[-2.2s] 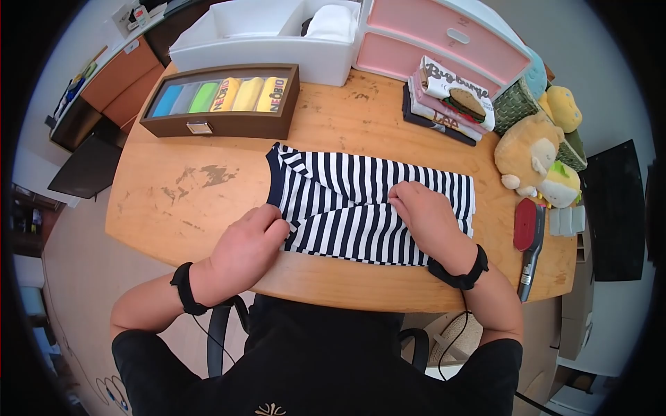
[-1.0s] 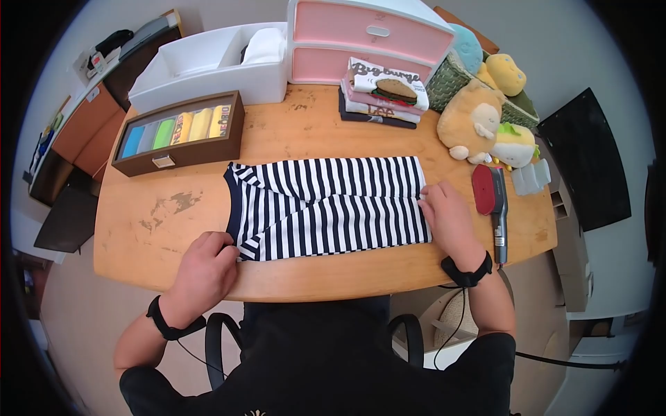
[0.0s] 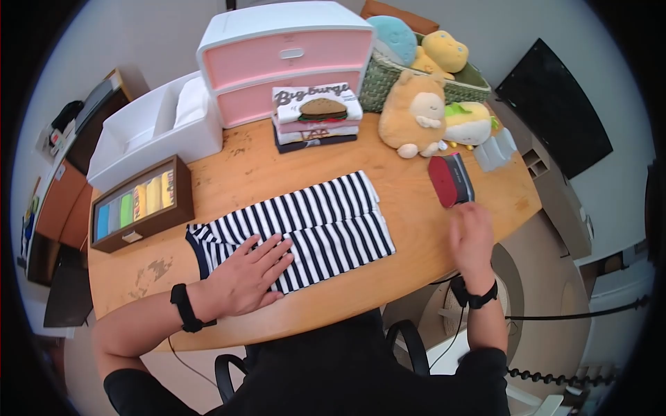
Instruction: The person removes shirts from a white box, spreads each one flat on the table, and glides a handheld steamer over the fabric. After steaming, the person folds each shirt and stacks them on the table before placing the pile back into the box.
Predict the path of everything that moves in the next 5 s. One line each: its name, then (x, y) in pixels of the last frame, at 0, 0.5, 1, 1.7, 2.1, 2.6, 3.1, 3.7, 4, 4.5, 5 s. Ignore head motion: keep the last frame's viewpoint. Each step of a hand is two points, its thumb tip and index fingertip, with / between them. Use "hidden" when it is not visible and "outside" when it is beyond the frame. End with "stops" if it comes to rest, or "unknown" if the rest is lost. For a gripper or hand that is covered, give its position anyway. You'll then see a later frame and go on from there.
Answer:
navy and white striped shirt: (300, 235) (289, 238) (286, 243) (289, 238) (280, 243) (274, 247) (262, 253) (262, 248) (264, 244) (272, 248) (289, 249)
gray and pink handheld steamer: (458, 191) (463, 196) (328, 256) (344, 255) (371, 223) (320, 207) (244, 248) (207, 287) (201, 294) (303, 230) (374, 209)
left hand: (279, 297)/(287, 256) (277, 291)/(283, 252) (273, 290)/(276, 244) (267, 291)/(267, 244) (265, 293)/(266, 244) (237, 282)/(227, 235) (203, 284)/(197, 259) (204, 322)/(208, 313) (207, 322)/(207, 315) (216, 327)/(202, 323) (293, 227)/(285, 215)
right hand: (453, 220)/(458, 208) (462, 225)/(466, 207) (364, 301)/(361, 254) (379, 301)/(375, 254) (400, 280)/(400, 228) (357, 255)/(353, 205) (301, 284)/(280, 238) (275, 314)/(242, 274) (271, 320)/(239, 281) (349, 279)/(341, 229) (395, 266)/(400, 221)

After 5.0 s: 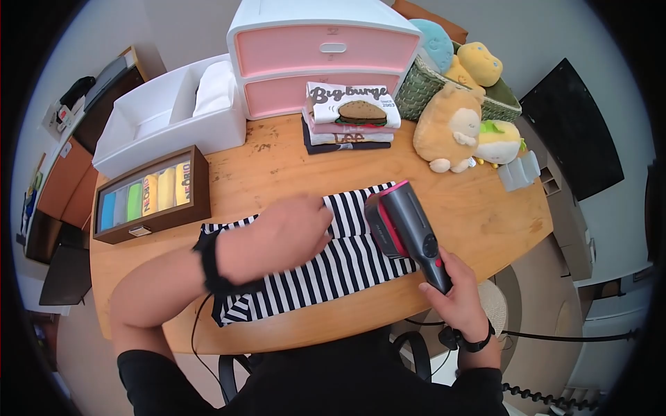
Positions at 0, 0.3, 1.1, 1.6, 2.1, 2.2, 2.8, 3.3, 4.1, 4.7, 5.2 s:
navy and white striped shirt: (317, 262) (332, 251) (333, 251) (335, 248) (320, 247) (321, 244) (323, 240) (321, 254) (314, 254) stops
gray and pink handheld steamer: (413, 231) (442, 236) (468, 222) stops
left hand: (324, 240)/(316, 225) (373, 198)/(365, 190) (385, 206)/(382, 204) (397, 206)/(401, 205) (338, 213)/(331, 208) (320, 218)/(318, 213) (302, 213)/(294, 223) (281, 218)/(269, 213) (257, 222)/(252, 229) (254, 227)/(245, 228) (232, 233)/(228, 227)
right hand: (423, 287)/(433, 242) (442, 290)/(458, 252) (477, 250)/(474, 239) (436, 242)/(451, 204) (384, 203)/(375, 199) (379, 195)/(367, 191) (393, 160)/(372, 159) (394, 205)/(388, 201) (408, 202)/(399, 201) (399, 210)/(396, 206) (399, 212)/(396, 205)

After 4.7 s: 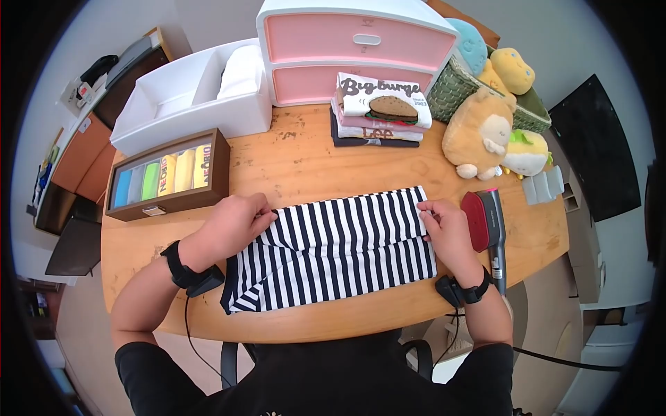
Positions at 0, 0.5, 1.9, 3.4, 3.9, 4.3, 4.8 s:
navy and white striped shirt: (331, 251) (329, 251) (310, 253) (332, 250) (330, 249) (326, 250) (320, 252)
gray and pink handheld steamer: (491, 231) (491, 231) (491, 231) (489, 228) (405, 228) (421, 214) (420, 231)
left hand: (272, 216)/(263, 217) (249, 220)/(245, 214) (235, 221)/(233, 217) (299, 291)/(307, 243) (312, 296)/(315, 252) unknown
right hand: (422, 213)/(419, 208) (422, 215)/(420, 207) (331, 258)/(327, 258) (490, 267)/(502, 254) (434, 286)/(440, 243) (443, 270)/(449, 230) (448, 288)/(455, 245)

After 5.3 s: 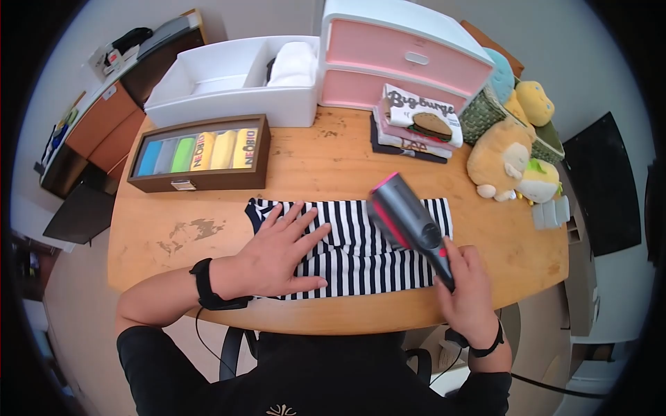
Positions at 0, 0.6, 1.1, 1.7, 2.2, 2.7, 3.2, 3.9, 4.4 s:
navy and white striped shirt: (349, 249) (337, 257) (332, 259) (334, 235) (329, 259) (343, 256) (353, 257) (370, 245) (368, 244)
gray and pink handheld steamer: (411, 226) (318, 215) (295, 220) (272, 240) (318, 225) (321, 219) (366, 227) (431, 234) (450, 250)
left hand: (318, 285)/(322, 228) (269, 243)/(262, 203) (262, 261)/(267, 242) (252, 282)/(245, 279) (269, 256)/(272, 241) (273, 225)/(272, 212) (276, 213)/(267, 207) (351, 266)/(363, 228) (347, 265)/(363, 225)
right hand: (442, 280)/(447, 238) (376, 265)/(362, 221) (359, 264)/(338, 224) (346, 278)/(320, 241) (377, 272)/(363, 230) (376, 266)/(364, 226) (408, 278)/(397, 239) (443, 289)/(455, 251) (461, 306)/(473, 268)

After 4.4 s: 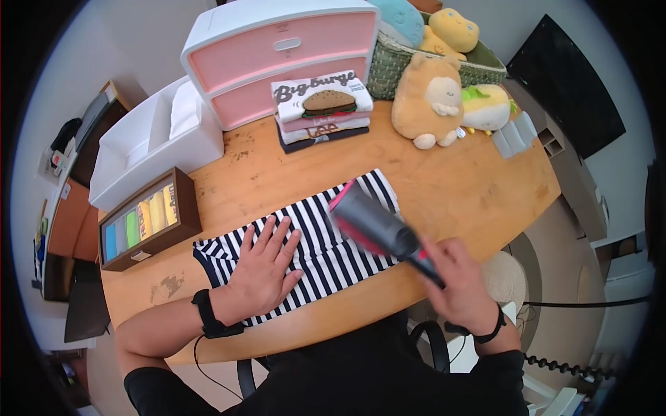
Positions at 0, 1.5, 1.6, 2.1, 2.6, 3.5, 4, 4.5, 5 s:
navy and white striped shirt: (308, 248) (316, 248) (316, 247) (326, 254) (333, 253) (296, 253) (282, 260) (266, 276) (256, 279)
gray and pink handheld steamer: (383, 229) (364, 236) (381, 229) (386, 258) (415, 240) (358, 206) (320, 216) (250, 241) (224, 253)
left hand: (296, 275)/(295, 232) (297, 278)/(294, 235) (298, 280)/(295, 236) (310, 270)/(310, 226) (320, 272)/(321, 226) (286, 274)/(268, 226) (242, 278)/(220, 236) (221, 286)/(204, 251) (207, 302)/(200, 284)
right hand: (429, 280)/(423, 237) (415, 284)/(406, 241) (425, 281)/(417, 240) (431, 295)/(422, 262) (448, 288)/(448, 250) (403, 252)/(396, 210) (376, 260)/(359, 218) (311, 268)/(281, 232) (285, 276)/(250, 245)

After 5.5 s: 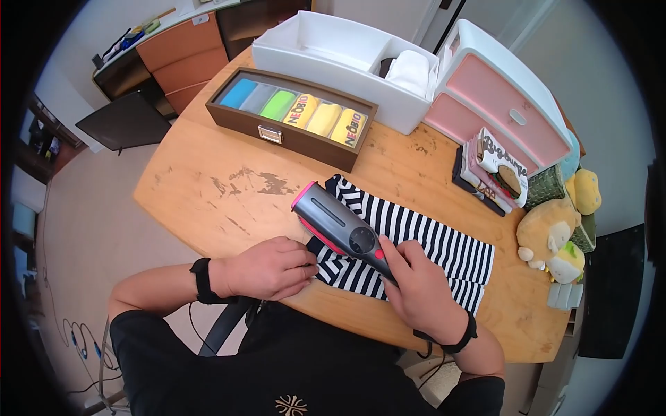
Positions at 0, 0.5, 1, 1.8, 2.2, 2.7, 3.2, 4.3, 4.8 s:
navy and white striped shirt: (399, 240) (400, 248) (409, 263) (424, 267) (437, 271) (414, 269) (421, 273) (399, 262) (399, 260)
gray and pink handheld steamer: (343, 229) (348, 264) (427, 253) (500, 279) (521, 304) (525, 302) stops
left hand: (304, 282)/(314, 271) (296, 276)/(302, 271) (327, 271)/(331, 265) (398, 279)/(423, 246) (430, 261)/(452, 237) (482, 253)/(483, 241) (483, 262)/(487, 253) (460, 221)/(452, 218) (450, 234)/(449, 222)
right hand: (390, 279)/(382, 238) (398, 308)/(389, 272) (448, 311)/(462, 273) (491, 329)/(515, 304) (509, 339)/(520, 325) (516, 334)/(529, 325) (482, 278)/(489, 273) (445, 263)/(453, 257) (438, 317)/(445, 305)

